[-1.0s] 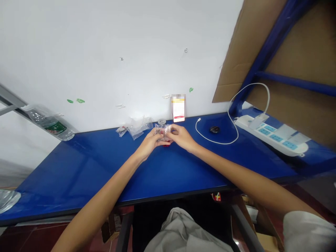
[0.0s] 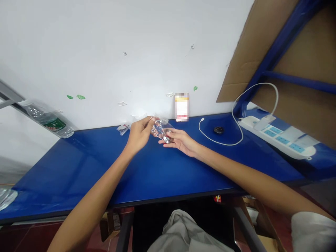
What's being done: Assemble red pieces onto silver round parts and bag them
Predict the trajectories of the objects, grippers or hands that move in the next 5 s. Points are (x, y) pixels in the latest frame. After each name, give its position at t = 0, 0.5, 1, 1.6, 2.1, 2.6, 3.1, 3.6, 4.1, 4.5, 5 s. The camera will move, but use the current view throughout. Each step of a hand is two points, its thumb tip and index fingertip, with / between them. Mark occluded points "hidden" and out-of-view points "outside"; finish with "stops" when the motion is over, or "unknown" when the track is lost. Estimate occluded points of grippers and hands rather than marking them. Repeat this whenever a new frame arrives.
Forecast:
small clear plastic bag: (160, 129) (135, 115) hidden hidden hidden hidden hidden hidden hidden hidden hidden
silver round part: (165, 138) (171, 134) (169, 132) (170, 132) (167, 133) (162, 131) (155, 128) (160, 126) (163, 119) stops
left hand: (157, 118)/(160, 120) (129, 112)/(131, 109) (141, 116)/(140, 109) (168, 133)/(169, 132) (167, 131)/(166, 132) (169, 136)/(168, 126) (165, 131)/(162, 123) (163, 121)/(164, 123) (163, 118)/(162, 117) (166, 116)/(164, 114) (170, 134)/(172, 131)
right hand: (166, 133)/(162, 131) (170, 137)/(165, 130) (167, 133)/(164, 129) (166, 137)/(169, 139) (168, 134)/(168, 136) (172, 133)/(170, 134) (171, 138)/(168, 133) (176, 132)/(170, 126) (178, 131)/(172, 126) (177, 131)/(172, 126) (170, 135)/(165, 124)

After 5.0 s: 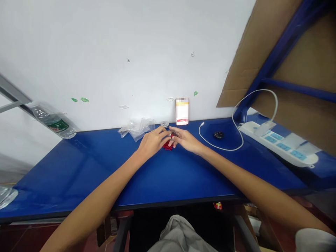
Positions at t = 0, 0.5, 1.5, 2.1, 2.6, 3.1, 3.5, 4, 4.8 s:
silver round part: (171, 136) (167, 137) (167, 123) (163, 125) stops
small clear plastic bag: (123, 131) (123, 131) (123, 131) (123, 131) (122, 131) (112, 127) (151, 124) (165, 131) (173, 132)
silver round part: hidden hidden hidden hidden hidden (112, 127) (152, 124) (167, 132) (170, 137)
left hand: (169, 138)/(172, 135) (170, 141)/(168, 140) (151, 127)/(154, 128) (124, 118)/(126, 119) (124, 133)/(122, 128) (114, 127)/(112, 131) (146, 120)/(150, 122) (164, 130)/(168, 131) (166, 135)/(171, 134)
right hand: (169, 138)/(166, 127) (168, 143)/(163, 133) (171, 127)/(165, 126) (163, 127)/(165, 128) (175, 135)/(175, 138) (179, 133)/(177, 137) (172, 131)/(170, 122) (171, 133)/(171, 133) (176, 128)/(173, 129)

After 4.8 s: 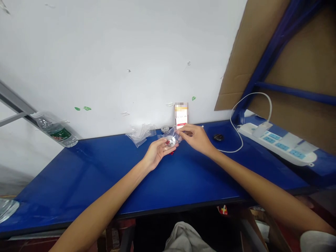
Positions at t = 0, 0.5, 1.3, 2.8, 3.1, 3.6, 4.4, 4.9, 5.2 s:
small clear plastic bag: (174, 136) (180, 125) (148, 119) hidden hidden hidden hidden hidden hidden
silver round part: (171, 141) (161, 139) (144, 138) (166, 140) (168, 137) (168, 140) (175, 134) stops
left hand: (168, 139)/(172, 138) (162, 138)/(164, 136) (145, 136)/(148, 135) (163, 137)/(165, 138) (167, 140)/(168, 141) (167, 141)/(168, 142) (168, 145)/(166, 146) (168, 148)/(167, 148) (163, 145)/(163, 146)
right hand: (177, 132)/(174, 133) (188, 121)/(186, 122) (155, 110)/(153, 112) (166, 146)/(164, 136) (167, 144)/(164, 132) (166, 148)/(161, 135) (169, 141)/(169, 129) stops

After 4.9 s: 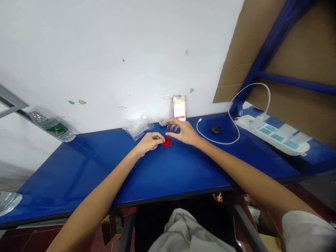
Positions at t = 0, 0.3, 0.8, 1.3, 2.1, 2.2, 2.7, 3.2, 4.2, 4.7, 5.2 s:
silver round part: (172, 127) (171, 128) (168, 127) (162, 120) stops
silver round part: (155, 141) (154, 140) (153, 139) (155, 140) (153, 139) (153, 140) (162, 133) (164, 133) (167, 133) (166, 134) (173, 124)
left hand: (165, 141)/(164, 141) (161, 138)/(161, 139) (158, 133)/(159, 135) (160, 134)/(160, 135) (159, 134)/(160, 134) (158, 133)/(159, 134) (161, 134)/(163, 128) (164, 134)/(165, 131) (164, 136)/(166, 132) (162, 136)/(162, 136) (166, 139)/(166, 140)
right hand: (167, 135)/(165, 123) (167, 134)/(165, 122) (167, 126)/(167, 127) (163, 117)/(162, 115) (164, 119)/(161, 118) (164, 118)/(161, 117) (164, 140)/(161, 125) (165, 140)/(162, 123) (167, 137)/(163, 126) (165, 140)/(162, 132) (170, 129)/(170, 120)

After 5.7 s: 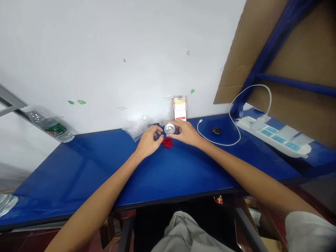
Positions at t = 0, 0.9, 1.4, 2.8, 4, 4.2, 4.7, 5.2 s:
silver round part: (170, 129) (164, 130) (166, 128) (162, 123) stops
left hand: (162, 136)/(163, 133) (162, 131)/(157, 131) (158, 128)/(157, 127) (140, 123)/(144, 122) (133, 121)/(136, 118) (128, 119)/(131, 117) (139, 124)/(138, 120) (139, 128)/(138, 122)
right hand: (168, 135)/(165, 125) (170, 136)/(166, 126) (167, 133)/(163, 126) (165, 128)/(160, 124) (161, 129)/(161, 127) (159, 131)/(161, 126) (169, 133)/(166, 127) (178, 133)/(175, 134)

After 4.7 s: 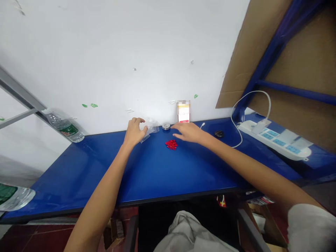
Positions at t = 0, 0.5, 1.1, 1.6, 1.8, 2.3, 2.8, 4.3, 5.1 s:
small clear plastic bag: hidden (145, 128) (142, 123) (155, 128) (165, 128) (169, 143) (173, 139) stops
left hand: (146, 127)/(145, 123) (146, 130)/(145, 124) (136, 122)/(138, 119) (155, 128)/(157, 124) (165, 133)/(166, 128) (174, 140)/(173, 138) (165, 137)/(171, 127) (175, 138)/(172, 141) (177, 143)/(174, 139)
right hand: (174, 135)/(171, 129) (182, 136)/(180, 136) (182, 136)/(180, 137) (178, 135)/(175, 124) (172, 142)/(167, 124) (173, 144)/(166, 131) (178, 141)/(172, 135) (175, 142)/(168, 128) (175, 143)/(168, 132)

